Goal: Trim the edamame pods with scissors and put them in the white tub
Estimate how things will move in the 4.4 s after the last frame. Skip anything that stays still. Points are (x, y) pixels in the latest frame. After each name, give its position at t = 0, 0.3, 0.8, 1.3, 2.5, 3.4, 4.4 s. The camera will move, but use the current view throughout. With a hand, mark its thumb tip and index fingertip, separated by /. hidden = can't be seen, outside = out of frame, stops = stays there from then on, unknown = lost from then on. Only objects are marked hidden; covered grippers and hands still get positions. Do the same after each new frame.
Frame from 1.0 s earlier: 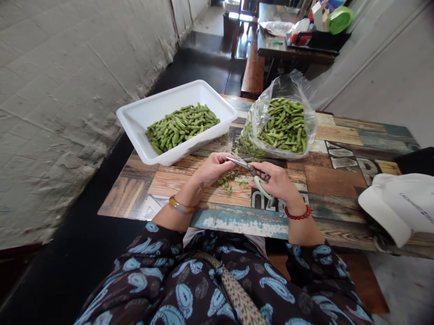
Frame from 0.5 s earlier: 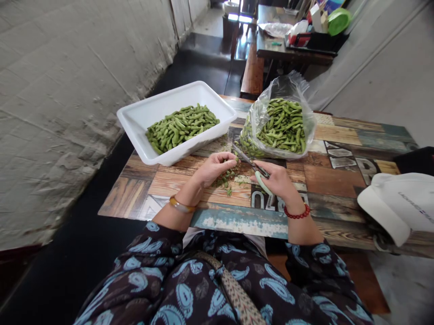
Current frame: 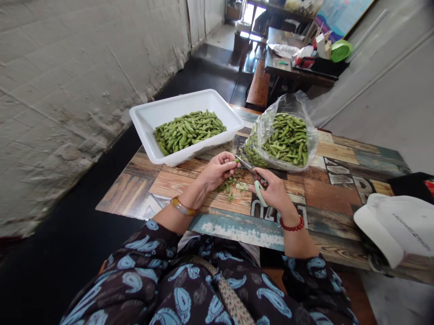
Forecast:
scissors with pale green handles: (254, 174) (254, 175) (260, 176) (275, 166) (258, 174) stops
green edamame pod: (235, 161) (236, 164) (239, 170) hidden hidden hidden hidden
left hand: (240, 164)/(234, 162) (245, 168)/(240, 167) (245, 168)/(243, 169) unknown
right hand: (251, 185)/(251, 171) (251, 185)/(250, 172) (255, 183)/(256, 170) (267, 173)/(271, 159) (251, 185)/(251, 169) (248, 183)/(247, 173) (252, 184)/(254, 168)

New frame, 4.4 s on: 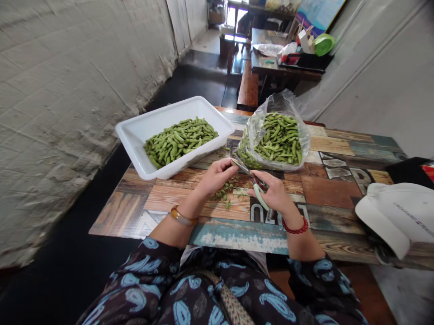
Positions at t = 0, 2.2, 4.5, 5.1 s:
scissors with pale green handles: (253, 178) (296, 164) (258, 174) (253, 181)
handful of edamame pods: hidden (284, 156) (243, 176) (243, 176)
left hand: (242, 168)/(242, 172) (270, 161)/(277, 153) (237, 166)/(241, 167) (243, 172)/(240, 177)
right hand: (249, 190)/(249, 172) (288, 166)/(288, 153) (253, 187)/(254, 170) (249, 192)/(247, 175)

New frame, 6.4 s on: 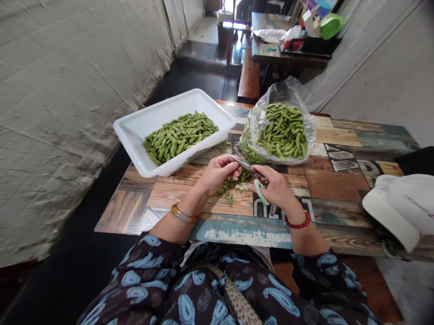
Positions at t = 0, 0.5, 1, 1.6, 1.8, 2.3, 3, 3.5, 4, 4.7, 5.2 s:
left hand: (241, 165)/(241, 163) (243, 168)/(239, 165) (242, 164)/(237, 168) (228, 165)/(232, 169) (235, 173)/(232, 173) (238, 161)/(234, 165) (239, 168)/(238, 171) (238, 169)/(237, 172) (241, 168)/(240, 171) (231, 157)/(229, 154) (243, 165)/(243, 168)
right hand: (249, 185)/(250, 169) (250, 187)/(249, 169) (248, 187)/(248, 171) (253, 177)/(254, 163) (253, 178)/(254, 164) (251, 180)/(253, 164) (249, 188)/(248, 172) (249, 189)/(248, 173) (250, 185)/(249, 171) stops

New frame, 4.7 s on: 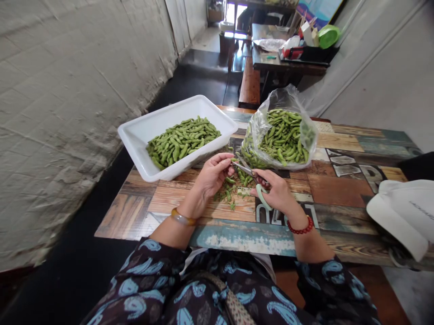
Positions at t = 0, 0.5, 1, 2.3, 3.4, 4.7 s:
green edamame pod: (233, 161) (237, 167) (238, 168) hidden hidden hidden
left hand: (234, 161)/(232, 159) (246, 170)/(246, 173) (241, 169)/(239, 170) (237, 162)/(234, 167) (243, 171)/(243, 172) (241, 168)/(236, 167)

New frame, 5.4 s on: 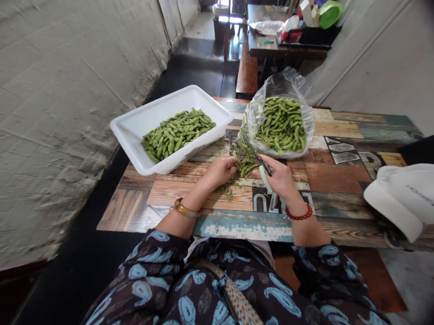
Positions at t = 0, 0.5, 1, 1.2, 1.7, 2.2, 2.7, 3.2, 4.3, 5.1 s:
scissors with pale green handles: (260, 162) (258, 162) (253, 166) (251, 167) (251, 168) (250, 169) (255, 164) (253, 166) (260, 159) (260, 159)
left hand: (236, 168)/(241, 167) (237, 165)/(236, 169) (238, 156)/(236, 161) (239, 159)/(239, 164) (241, 161)/(240, 166) (239, 160)/(238, 163) (231, 152)/(229, 153) (235, 156)/(233, 155) (183, 120)/(179, 108) (235, 160)/(232, 156)
right hand: (254, 170)/(255, 156) (253, 171)/(254, 157) (248, 178)/(249, 161) (248, 179)/(247, 162) (247, 181)/(247, 164) (248, 180)/(247, 165) (250, 175)/(252, 160) (247, 177)/(249, 162) (255, 169)/(258, 154) (255, 168)/(257, 155)

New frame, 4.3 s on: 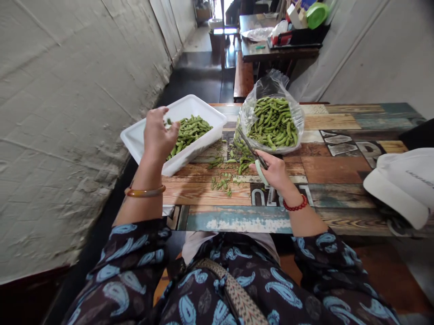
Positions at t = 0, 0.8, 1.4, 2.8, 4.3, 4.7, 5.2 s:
scissors with pale green handles: (254, 155) (254, 156) (249, 161) (244, 166) (246, 164) (246, 165) (260, 153)
left hand: (181, 125)/(176, 115) (230, 158)/(228, 155) (225, 151)/(225, 147) (229, 153)/(226, 154) (232, 157)/(235, 159) (233, 157)/(234, 161) (229, 154)/(228, 158)
right hand: (250, 165)/(252, 151) (250, 164)/(251, 152) (245, 170)/(246, 157) (241, 176)/(241, 163) (243, 177)/(242, 160) (244, 177)/(243, 162) (254, 163)/(256, 149)

